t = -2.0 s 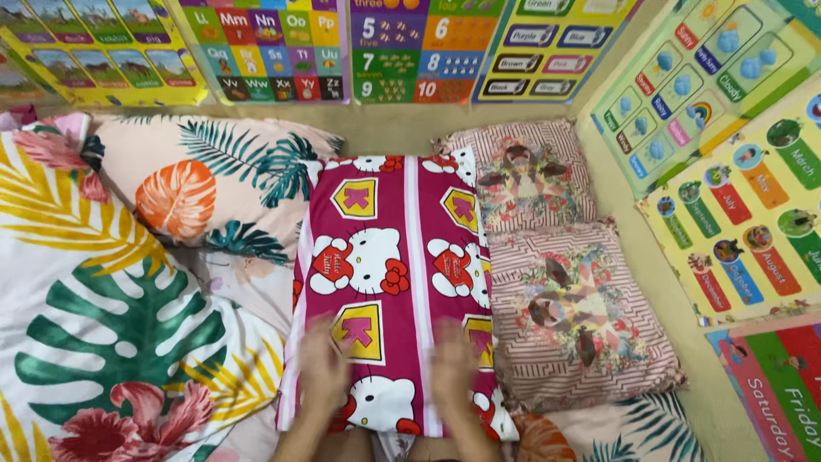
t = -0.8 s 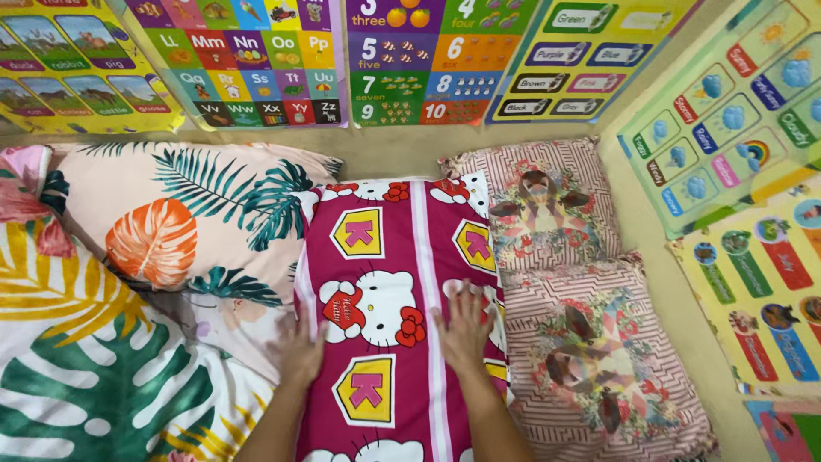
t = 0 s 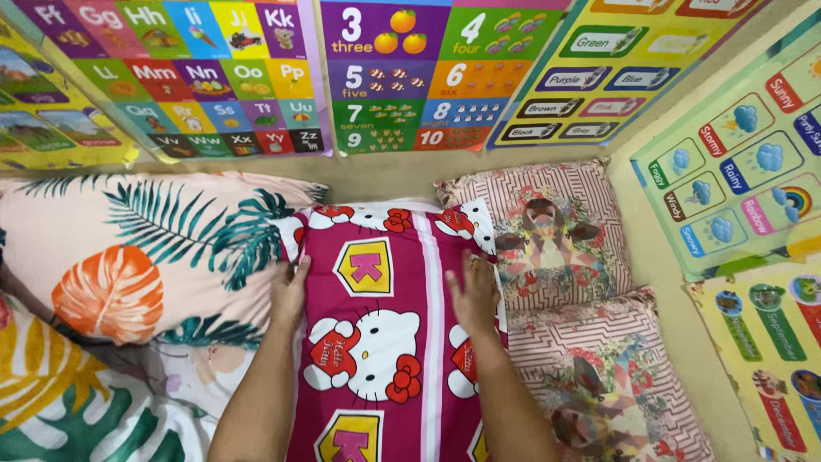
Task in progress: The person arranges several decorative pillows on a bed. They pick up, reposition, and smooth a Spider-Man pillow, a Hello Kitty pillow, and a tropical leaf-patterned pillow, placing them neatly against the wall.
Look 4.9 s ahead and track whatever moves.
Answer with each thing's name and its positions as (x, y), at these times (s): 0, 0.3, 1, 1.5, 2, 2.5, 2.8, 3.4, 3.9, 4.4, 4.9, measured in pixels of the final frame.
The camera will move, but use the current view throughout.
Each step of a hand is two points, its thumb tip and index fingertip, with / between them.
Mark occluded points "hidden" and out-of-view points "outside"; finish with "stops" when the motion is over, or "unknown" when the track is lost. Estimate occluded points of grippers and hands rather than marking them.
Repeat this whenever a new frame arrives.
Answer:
magenta Hello Kitty pillow: (391, 353) (399, 359) (398, 349) (372, 336) (377, 343) (377, 343) (377, 343) (377, 343) (377, 343) (371, 343) (403, 332)
left hand: (305, 258)/(299, 260) (339, 249)/(340, 252) (350, 213)/(334, 225) (301, 199)/(286, 207) (332, 210)/(297, 184) (341, 217)/(324, 189) (327, 241)/(314, 217) (331, 295)/(308, 265) (330, 356)/(295, 328) (304, 342)/(307, 352) (323, 347)/(337, 342)
right hand: (448, 273)/(472, 249) (474, 253)/(489, 258) (477, 218)/(496, 231) (457, 210)/(460, 217) (418, 214)/(424, 192) (407, 222)/(426, 197) (404, 237)/(429, 215) (420, 300)/(442, 274) (424, 379)/(446, 345) (443, 340)/(469, 330) (510, 314)/(510, 292)

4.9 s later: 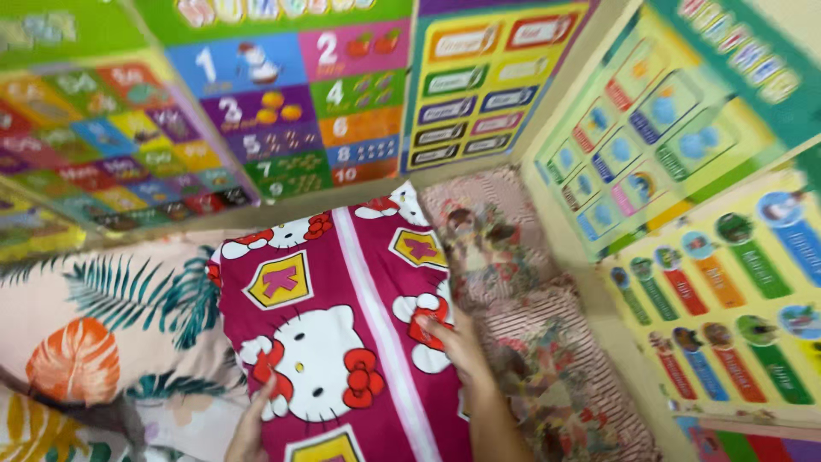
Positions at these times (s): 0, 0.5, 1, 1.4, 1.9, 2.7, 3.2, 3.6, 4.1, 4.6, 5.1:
magenta Hello Kitty pillow: (353, 353) (497, 292) (497, 299) (495, 290) stops
left hand: (273, 381)/(291, 374) (427, 294)/(442, 295) (416, 294)/(426, 294) (453, 283)/(462, 297) (420, 246)/(394, 240) (471, 186)/(445, 165) (546, 183)/(543, 157) (545, 197)/(539, 163) (535, 287)/(518, 246) (547, 355)/(527, 308) (482, 394)/(433, 374)
right hand: (421, 321)/(422, 301) (592, 250)/(599, 240) (600, 324)/(628, 316) (642, 348)/(652, 351) (569, 294)/(601, 269) (533, 251)/(557, 227) (526, 253)/(557, 229) (523, 253)/(555, 227) (546, 292)/(564, 262) (582, 342)/(605, 316) (596, 393)/(641, 385)

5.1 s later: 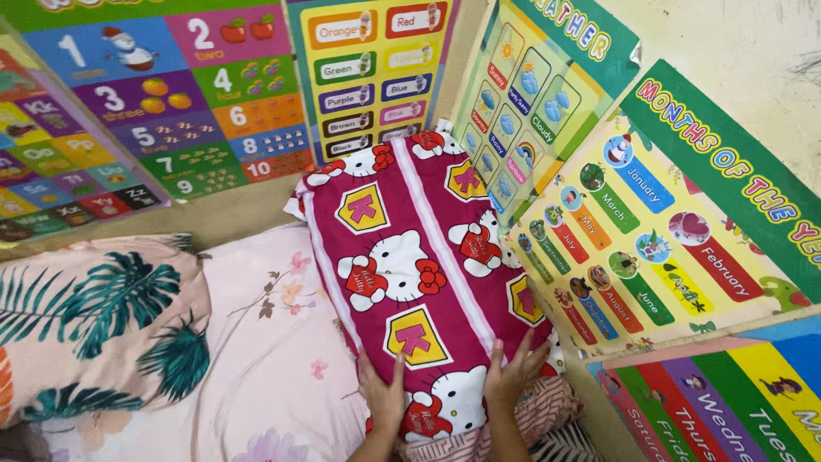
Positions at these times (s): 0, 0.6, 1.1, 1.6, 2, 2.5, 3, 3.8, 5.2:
white tropical leaf and flower pillow: hidden outside outside outside outside outside outside (200, 446) (184, 458)
peach pillow with orange and teal leaves: (92, 331) (92, 331) (92, 331) (92, 331) outside outside outside stops
left hand: (402, 357)/(358, 349) (372, 368)/(369, 368) (304, 407)/(315, 404) outside outside outside outside outside outside
right hand: (499, 342)/(534, 330) (523, 330)/(551, 332) (327, 402)/(345, 367) (164, 404)/(177, 394) (107, 375)/(149, 352) (130, 369)/(186, 350) outside (281, 321)/(293, 294) (302, 408)/(323, 399)

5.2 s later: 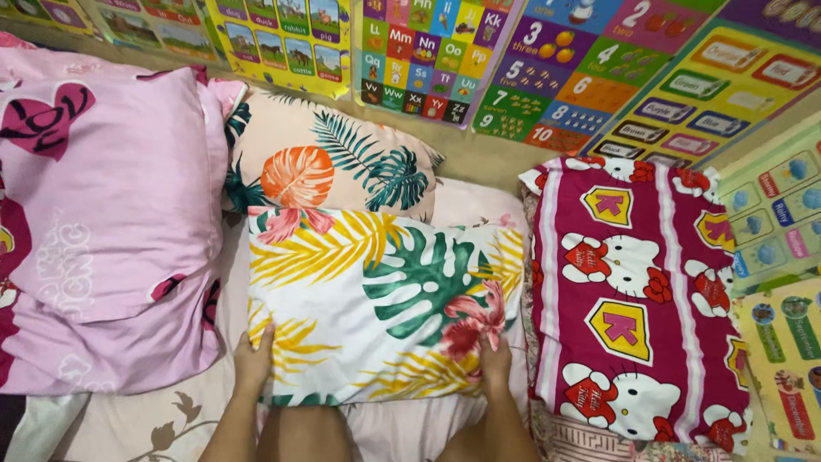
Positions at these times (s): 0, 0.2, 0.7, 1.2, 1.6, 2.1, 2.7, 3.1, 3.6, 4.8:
white tropical leaf and flower pillow: (382, 305) (377, 307) (386, 356) (388, 338) (388, 338) (388, 338) (388, 338) (388, 338) (388, 338) (381, 355)
left hand: (273, 322)/(266, 325) (255, 311)/(252, 317) (250, 355)/(210, 352) (369, 322)/(353, 288) (375, 311)/(356, 279) (372, 313)/(360, 287) (294, 287)/(267, 270) (364, 300)/(353, 272) (287, 316)/(257, 299) (235, 440)/(233, 397)
right hand: (481, 324)/(490, 330) (500, 311)/(522, 307) (496, 376)/(521, 363) (409, 327)/(427, 300) (416, 310)/(435, 284) (390, 322)/(401, 292) (416, 292)/(435, 268) (363, 316)/(373, 284) (455, 310)/(474, 289) outside/(495, 404)

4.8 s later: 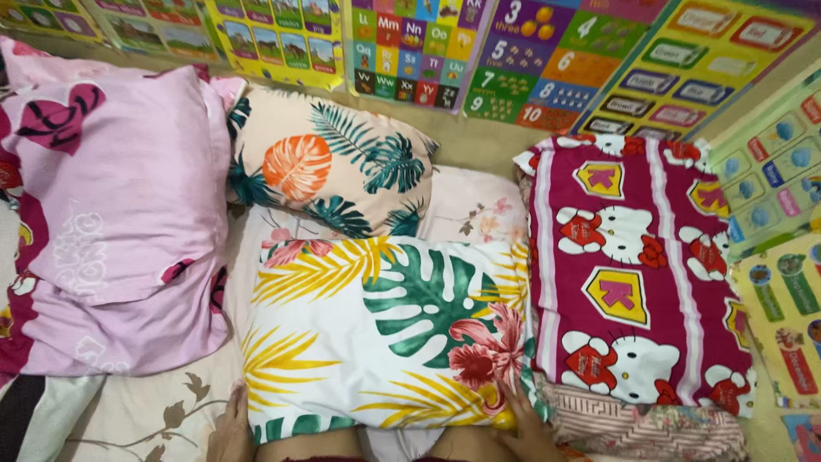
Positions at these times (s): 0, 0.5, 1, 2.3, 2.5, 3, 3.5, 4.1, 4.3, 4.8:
white tropical leaf and flower pillow: (385, 334) (395, 303) (393, 325) (392, 335) (392, 335) (392, 335) (392, 335) (392, 335) (392, 335) (386, 351)
left hand: (246, 416)/(243, 375) (254, 317)/(240, 291) (236, 210)/(227, 211) (390, 282)/(378, 260) (339, 273)/(319, 249) (386, 285)/(382, 273) (324, 309)/(304, 281) (332, 359)/(318, 327) (288, 367)/(256, 349) (233, 352)/(216, 349)
right hand: (489, 433)/(497, 376) (561, 332)/(572, 314) (546, 227)/(553, 233) (380, 298)/(389, 269) (433, 279)/(451, 259) (418, 290)/(435, 269) (454, 315)/(476, 293) (413, 359)/(431, 325) (467, 364)/(489, 341) (530, 352)/(553, 350)

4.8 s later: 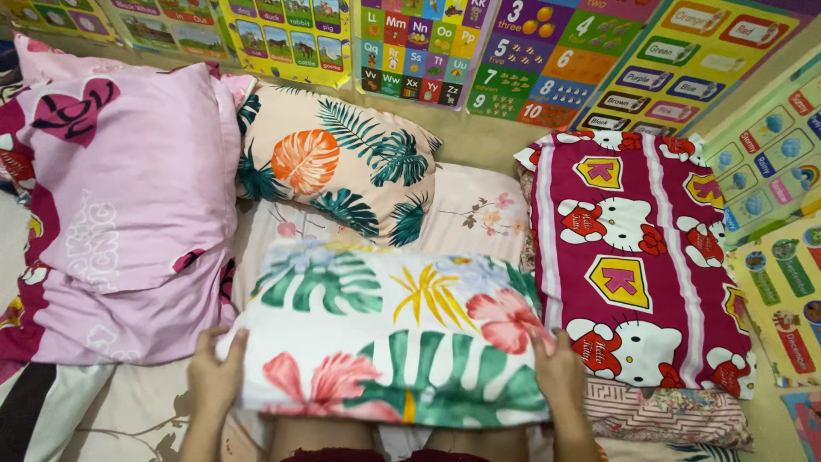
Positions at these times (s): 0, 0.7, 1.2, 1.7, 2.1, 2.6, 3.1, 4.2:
left hand: (243, 335)/(226, 333) (382, 345)/(373, 318) (284, 333)/(254, 318) (364, 303)/(352, 280) (293, 291)/(270, 282) (358, 281)/(344, 261) (329, 292)/(316, 271) (352, 366)/(342, 329)
right hand: (533, 333)/(555, 332) (384, 354)/(389, 324) (480, 330)/(506, 317) (385, 308)/(398, 280) (468, 297)/(489, 284) (405, 287)/(421, 266) (439, 297)/(457, 277) (406, 396)/(421, 357)

